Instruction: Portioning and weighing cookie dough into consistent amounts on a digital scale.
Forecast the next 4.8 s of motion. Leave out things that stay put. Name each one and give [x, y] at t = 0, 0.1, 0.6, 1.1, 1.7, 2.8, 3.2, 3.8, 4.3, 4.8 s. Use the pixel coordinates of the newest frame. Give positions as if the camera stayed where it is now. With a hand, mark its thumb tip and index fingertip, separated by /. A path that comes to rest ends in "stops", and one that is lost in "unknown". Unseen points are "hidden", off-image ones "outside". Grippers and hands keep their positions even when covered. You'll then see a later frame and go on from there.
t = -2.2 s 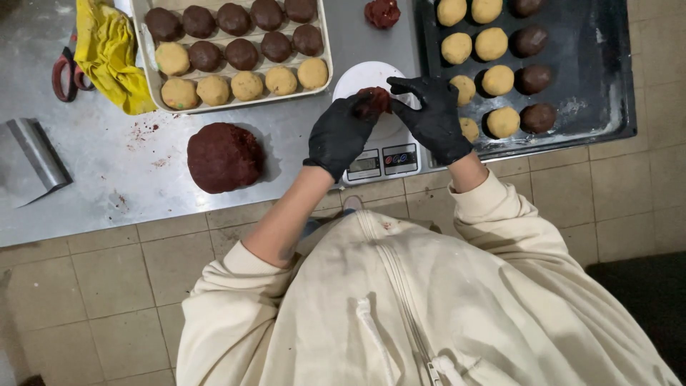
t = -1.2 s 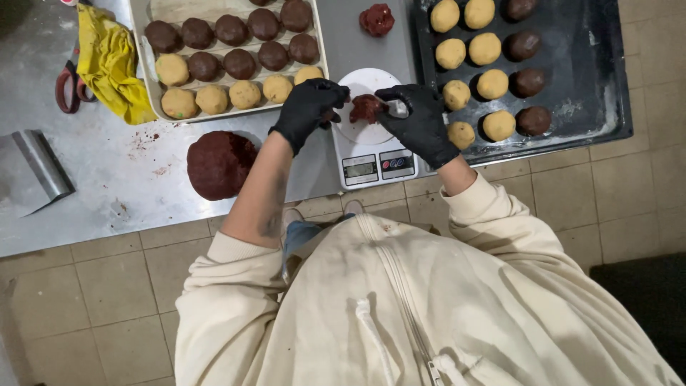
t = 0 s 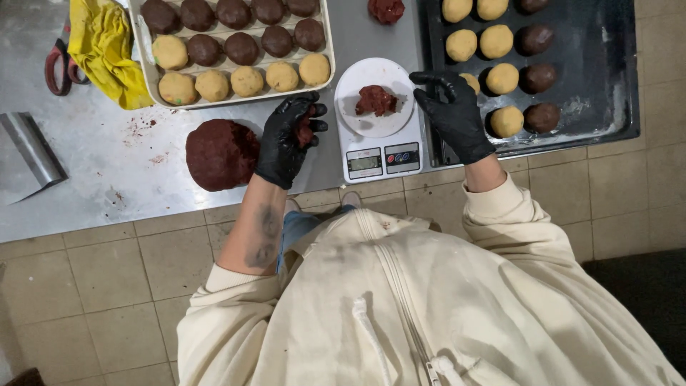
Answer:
red-brown dough portion: [375, 101] [375, 101] [375, 101] [375, 102] [376, 29] [272, 63] stops
red-brown dough portion: hidden hidden hidden hidden hidden hidden [266, 164] [384, 101] [319, 117] [319, 117]
small red-brown dough lump: [304, 129] [304, 129] [287, 132] [288, 144] [272, 168] [248, 169] [255, 164] [288, 163] stops
left hand: [301, 105]/[314, 98] [299, 105]/[314, 98] [277, 101]/[277, 82] [276, 112]/[281, 95] [252, 133]/[260, 122] [228, 144]/[238, 133] [238, 144]/[241, 131] [280, 138]/[291, 131] [275, 138]/[287, 133] [270, 135]/[287, 132]
right hand: [417, 98]/[416, 77] [415, 99]/[414, 79] [413, 102]/[412, 81] [362, 116]/[367, 78] [376, 41]/outside [267, 184]/[279, 156] [290, 160]/[278, 145] [396, 118]/[391, 76] [407, 134]/[407, 75] [405, 121]/[407, 81]

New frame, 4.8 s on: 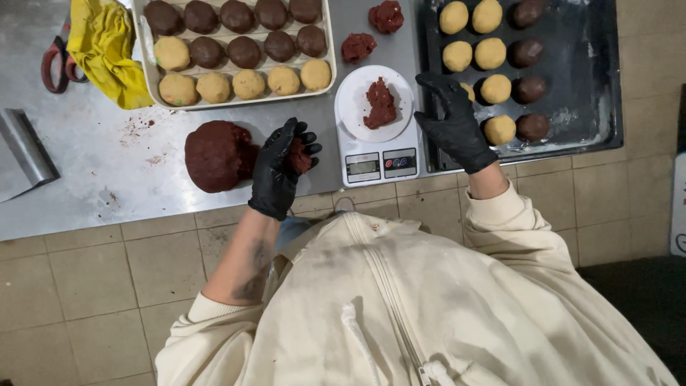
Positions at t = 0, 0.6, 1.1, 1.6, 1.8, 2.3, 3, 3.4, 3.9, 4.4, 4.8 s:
red-brown dough portion: [379, 104] [379, 104] [379, 104] [379, 104] [379, 104] [379, 104] [379, 104] [379, 104] [357, 116] [368, 3] outside
small red-brown dough lump: [299, 158] [312, 157] [323, 137] [336, 114] [340, 114] [262, 141] [239, 167] [245, 167] [243, 172] [235, 180] [214, 197]
left hand: [288, 129]/[303, 127] [312, 126]/[317, 120] [355, 92]/[351, 94] [345, 87]/[336, 86] [338, 76]/[350, 84] [252, 116]/[268, 108] [223, 145]/[239, 134] [228, 144]/[243, 134] [227, 147]/[242, 138] [218, 160]/[231, 149] [194, 181]/[200, 167]
right hand: [419, 118]/[423, 79] [380, 99]/[372, 73] [360, 88]/[353, 82] [360, 83]/[361, 76] [345, 85]/[352, 71] [367, 127]/[361, 60] [385, 111]/[385, 44] [382, 126]/[377, 63] [365, 135]/[353, 95] [370, 32]/outside outside

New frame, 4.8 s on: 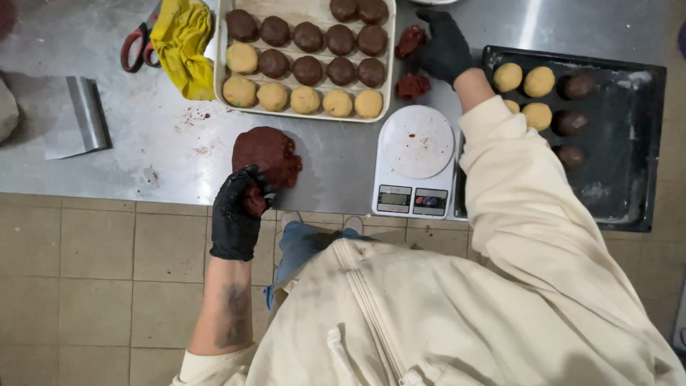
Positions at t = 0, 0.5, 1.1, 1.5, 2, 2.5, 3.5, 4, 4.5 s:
red-brown dough portion: [411, 42] [381, 80] stops
red-brown dough portion: hidden hidden hidden [315, 179] [352, 162] [383, 172] [389, 147] stops
small red-brown dough lump: [253, 199] [260, 182] [278, 180] [289, 185] [288, 188] [360, 197] [366, 168] [379, 169] [368, 157]
left hand: [240, 181]/[248, 170] [240, 160]/[252, 148] [260, 158]/[273, 150] [277, 167]/[287, 157] [279, 167]/[287, 157] [363, 176]/[372, 170] [361, 163]/[363, 143] [374, 167]/[376, 154] [357, 159]/[363, 143]
right hand: [413, 52]/[421, 12] [416, 145]/[423, 135] [317, 170]/[313, 164] [318, 196]/[312, 157] [352, 167]/[355, 149] [380, 177]/[380, 148] [365, 192]/[368, 160] [383, 178]/[388, 157] [404, 156]/[415, 135]

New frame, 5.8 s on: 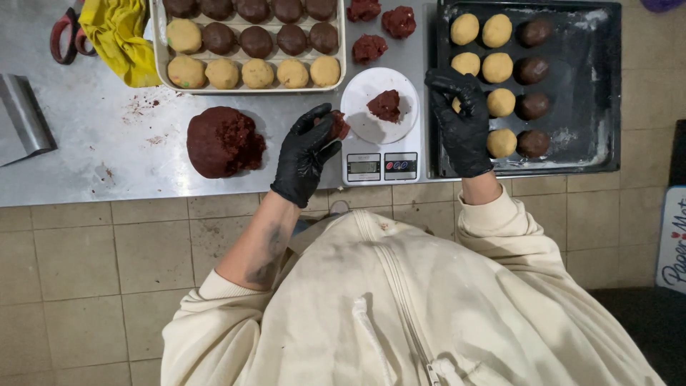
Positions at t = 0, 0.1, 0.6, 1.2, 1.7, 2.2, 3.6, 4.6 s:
red-brown dough portion: [385, 105] [385, 105] [385, 105] [385, 105] [385, 105] [385, 105] [406, 88] outside
small red-brown dough lump: [336, 127] [335, 128] [371, 102] [382, 101] [375, 134] [343, 118] [328, 123] hidden
left hand: [322, 125]/[325, 107] [322, 123]/[325, 107] [382, 104]/[374, 86] [386, 100]/[377, 94] [375, 92]/[389, 112] [335, 85]/[352, 98] [318, 106]/[329, 93] [232, 148]/[228, 137]
right hand: [432, 96]/[432, 81] [429, 96]/[429, 83] [395, 103]/[384, 79] [398, 105]/[406, 97] [378, 121]/[380, 101] [426, 93]/[426, 80] [395, 105]/[391, 74] [305, 145]/[277, 110]

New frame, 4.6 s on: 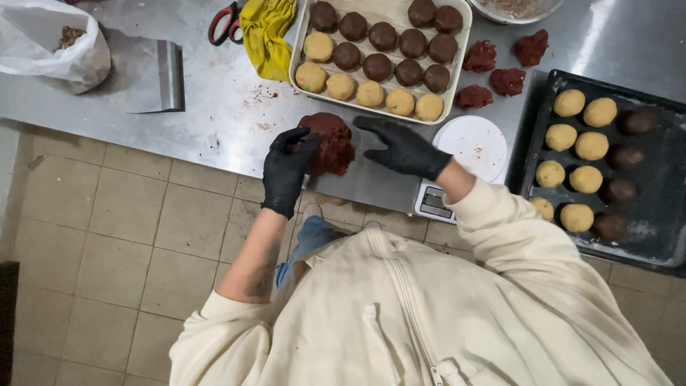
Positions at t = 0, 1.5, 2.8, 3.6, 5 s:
red-brown dough portion: hidden [405, 150] [410, 149] [428, 135] hidden
small red-brown dough lump: hidden [386, 169] [389, 162] [365, 149] [410, 146]
left hand: [308, 139]/[306, 130] [387, 146]/[397, 143] [394, 148]/[399, 145] [360, 136]/[366, 126] [399, 138]/[411, 132]
right hand: [366, 157]/[355, 121] [427, 145]/[407, 132] [406, 165]/[410, 136] [424, 156]/[433, 115] [398, 160]/[408, 118]

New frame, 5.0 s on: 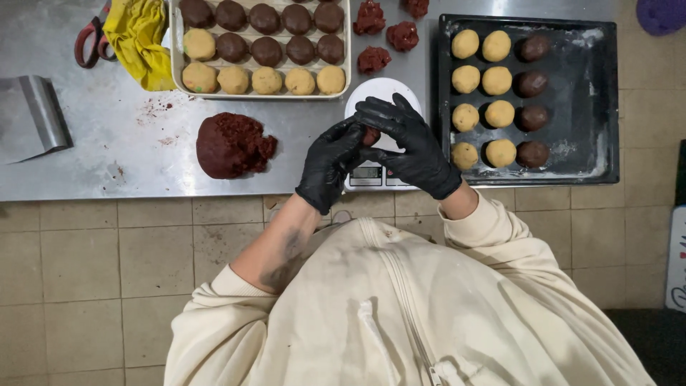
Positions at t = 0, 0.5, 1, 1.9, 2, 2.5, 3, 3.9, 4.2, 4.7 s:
small red-brown dough lump: [369, 135] [363, 133] [362, 130] [344, 141] [345, 141] [341, 138] [337, 142] hidden hidden hidden
left hand: [355, 132]/[365, 120] [356, 132]/[360, 119] [363, 135]/[363, 120] [339, 130]/[338, 117] [337, 131]/[337, 119] [333, 129]/[334, 119] [329, 132]/[332, 120] [396, 124]/[379, 120] [393, 121]/[388, 120] [360, 132]/[359, 132]
right hand: [363, 157]/[360, 112] [369, 149]/[364, 121] [374, 141]/[376, 111] [396, 121]/[405, 88] [417, 108]/[425, 83] [460, 90]/[462, 78] [456, 97]/[459, 79] [408, 127]/[392, 102] [393, 127]/[388, 108] [404, 132]/[393, 100]

